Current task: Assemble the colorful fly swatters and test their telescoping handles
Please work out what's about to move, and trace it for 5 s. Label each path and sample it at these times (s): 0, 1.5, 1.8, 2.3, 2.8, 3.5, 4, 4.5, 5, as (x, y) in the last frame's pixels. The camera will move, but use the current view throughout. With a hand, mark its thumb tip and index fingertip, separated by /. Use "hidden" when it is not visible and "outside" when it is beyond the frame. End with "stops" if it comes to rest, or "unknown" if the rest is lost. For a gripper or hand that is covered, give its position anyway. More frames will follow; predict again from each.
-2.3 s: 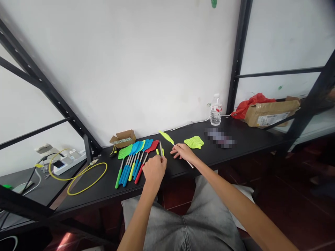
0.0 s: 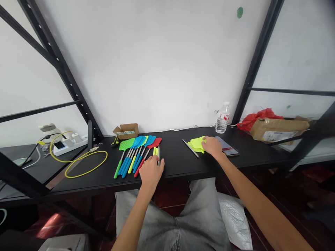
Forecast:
metal telescoping rod: (191, 149) (191, 149) (191, 149) (191, 149) (182, 146) (179, 146) (179, 145) (174, 148) (174, 148)
metal telescoping rod: (159, 153) (174, 153) (174, 153) (174, 153) (174, 153) (174, 153) (174, 153) (173, 151) (172, 149)
yellow handle grip: (154, 151) (155, 150) (160, 149) (163, 148) (159, 151) (159, 151) (159, 151) (162, 151) (164, 149)
yellow handle grip: (157, 151) (158, 150) (165, 148) (168, 151) (165, 151) (165, 151) (165, 151) (165, 151) (166, 149)
red swatter head: (156, 142) (156, 142) (156, 142) (156, 142) (156, 142) (165, 136) (162, 131) (165, 130) (169, 130)
metal telescoping rod: (147, 153) (147, 153) (147, 153) (147, 153) (148, 151) (159, 148) (157, 144) (160, 142) (163, 142)
left hand: (162, 159)/(159, 161) (164, 156)/(163, 155) (169, 155)/(170, 155) (168, 155)/(168, 152) (145, 157)/(142, 159) (158, 154)/(155, 156) (156, 151)/(155, 149) (159, 149)/(159, 147) (166, 152)/(162, 147)
right hand: (205, 142)/(204, 139) (185, 151)/(188, 147) (192, 150)/(192, 147) (193, 149)/(193, 147) (185, 150)/(185, 150) (179, 152)/(177, 151) (179, 148)/(176, 147) (172, 153)/(172, 146) (173, 152)/(172, 147)

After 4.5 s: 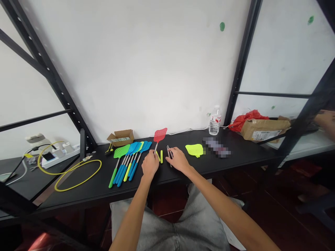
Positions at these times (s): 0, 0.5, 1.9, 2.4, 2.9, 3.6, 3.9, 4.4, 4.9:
red swatter head: (160, 135) (164, 134) (157, 126) (178, 123) (180, 126) (157, 138) (132, 133) (142, 146) (159, 146)
metal telescoping rod: (156, 147) (159, 147) (154, 141) (176, 143) (192, 154) (179, 175) (184, 183) (178, 154) (180, 153)
left hand: (155, 154)/(155, 153) (162, 157)/(158, 153) (155, 148)/(155, 146) (178, 148)/(175, 149) (155, 153)/(153, 147) (164, 144)/(166, 146) (145, 136)/(148, 138) (151, 149)/(155, 154) (167, 152)/(170, 160)
right hand: (168, 157)/(168, 151) (169, 157)/(168, 151) (172, 149)/(171, 149) (176, 132)/(175, 139) (186, 137)/(183, 140) (163, 151)/(164, 160) (166, 154)/(168, 162) (173, 149)/(171, 145) (169, 146)/(168, 145)

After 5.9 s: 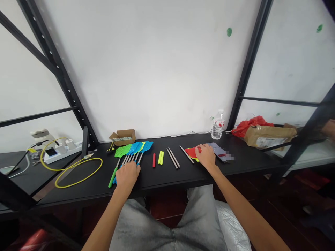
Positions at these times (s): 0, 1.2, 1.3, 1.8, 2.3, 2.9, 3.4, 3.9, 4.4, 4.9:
blue swatter head: (148, 146) (191, 123) (184, 131) (160, 145) (135, 138) (145, 147) (155, 150) (197, 147) (194, 152) (196, 153)
blue handle grip: (137, 165) (156, 160) (151, 153) (154, 157) (157, 161) stops
metal telescoping rod: (140, 158) (196, 148) (195, 155) (184, 180) (181, 173) (175, 151) (184, 156) (184, 156) (184, 156) hidden
blue swatter head: hidden (145, 147) (145, 147) (145, 147) (145, 147) (145, 147) (145, 147) (145, 147) (146, 145) (173, 133)
blue handle grip: hidden (133, 169) (133, 169) (133, 169) (133, 169) (133, 169) (133, 169) (136, 166) (140, 164) (173, 164)
metal telescoping rod: hidden (137, 157) (137, 157) (137, 157) (137, 157) (137, 157) (137, 157) (137, 157) (142, 155) (173, 149)
left hand: (138, 166)/(134, 169) (161, 163)/(160, 162) (155, 158)/(153, 153) (168, 152)/(170, 154) (145, 142)/(148, 146) (152, 150)/(154, 156) (164, 154)/(168, 162) (150, 162)/(149, 162) (140, 167)/(136, 172) (175, 170)/(176, 179)
right hand: (198, 148)/(198, 149) (193, 135)/(190, 138) (190, 141)/(187, 141) (171, 154)/(172, 162) (173, 155)/(172, 163) (177, 150)/(177, 152) (190, 152)/(189, 160) (202, 146)/(205, 143) (196, 149)/(195, 149) (173, 144)/(172, 147)

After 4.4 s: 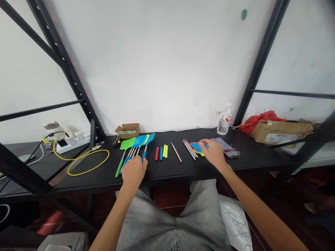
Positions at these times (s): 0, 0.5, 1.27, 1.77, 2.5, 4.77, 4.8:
blue swatter head: (150, 139) (178, 126) (193, 118) (176, 133) (136, 135) (202, 145) (202, 145)
blue handle grip: (144, 156) (177, 158) (166, 158) (169, 156) (173, 154) stops
metal telescoping rod: (146, 148) (177, 143) (201, 145) (195, 164) (185, 167) (192, 151) (192, 151)
left hand: (144, 159)/(141, 164) (178, 163)/(179, 172) (171, 165)/(171, 171) (177, 149)/(170, 149) (150, 136)/(154, 139) (160, 146)/(155, 148) (153, 148)/(148, 150)
right hand: (200, 143)/(199, 144) (177, 138)/(175, 141) (197, 128)/(196, 128) (181, 143)/(181, 150) (174, 149)/(174, 158) unknown

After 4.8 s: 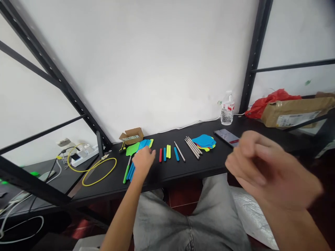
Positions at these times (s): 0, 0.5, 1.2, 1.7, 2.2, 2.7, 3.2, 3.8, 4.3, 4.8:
yellow swatter head: (151, 142) (154, 143) (170, 124) (180, 120) (165, 132) (136, 141) (142, 145) (184, 136) (200, 140) (195, 143)
yellow handle grip: (139, 169) (149, 162) (167, 152) (150, 155) (153, 156) (157, 158) stops
metal telescoping rod: hidden (150, 155) (166, 141) (186, 145) (181, 162) (174, 165) (177, 145) (174, 155) stops
blue handle grip: hidden hidden (131, 174) (131, 174) (131, 174) (131, 174) (131, 174) (131, 174) (134, 168) (136, 167)
left hand: (156, 150)/(152, 153) (151, 160)/(148, 165) (171, 148)/(174, 156) (156, 156)/(159, 163) unknown
right hand: (247, 140)/(241, 153) (179, 151)/(178, 156) (168, 135)/(169, 141) (185, 130)/(184, 132) (173, 142)/(176, 149) (171, 155)/(175, 164) (183, 145)/(181, 141) (193, 134)/(194, 132) (210, 137)/(211, 135) (194, 136)/(192, 135)

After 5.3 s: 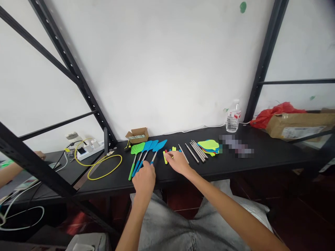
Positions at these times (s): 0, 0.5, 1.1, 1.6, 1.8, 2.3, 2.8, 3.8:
blue swatter head: (160, 145) (176, 128) (176, 130) (143, 135) (151, 137) (172, 142) (207, 144) (207, 144)
blue handle grip: (152, 164) (157, 161) (163, 158) stops
metal telescoping rod: (154, 156) (174, 144) (191, 158) (192, 166) (187, 146) (187, 150) (186, 154) (186, 154)
blue swatter head: (154, 144) (154, 144) (154, 144) (154, 144) (154, 144) (154, 144) (154, 144) (187, 126)
blue handle grip: (140, 167) (140, 167) (140, 167) (140, 167) (140, 167) (140, 167) (141, 165) (183, 156)
metal telescoping rod: (146, 155) (146, 155) (146, 155) (146, 155) (146, 155) (146, 155) (146, 155) (185, 142)
right hand: (166, 154)/(165, 159) (176, 135)/(176, 141) (181, 141)/(181, 147) (179, 151)/(182, 160) (186, 145)/(187, 150) (179, 142)/(178, 143) (215, 142)/(216, 138) (187, 136)/(186, 142)

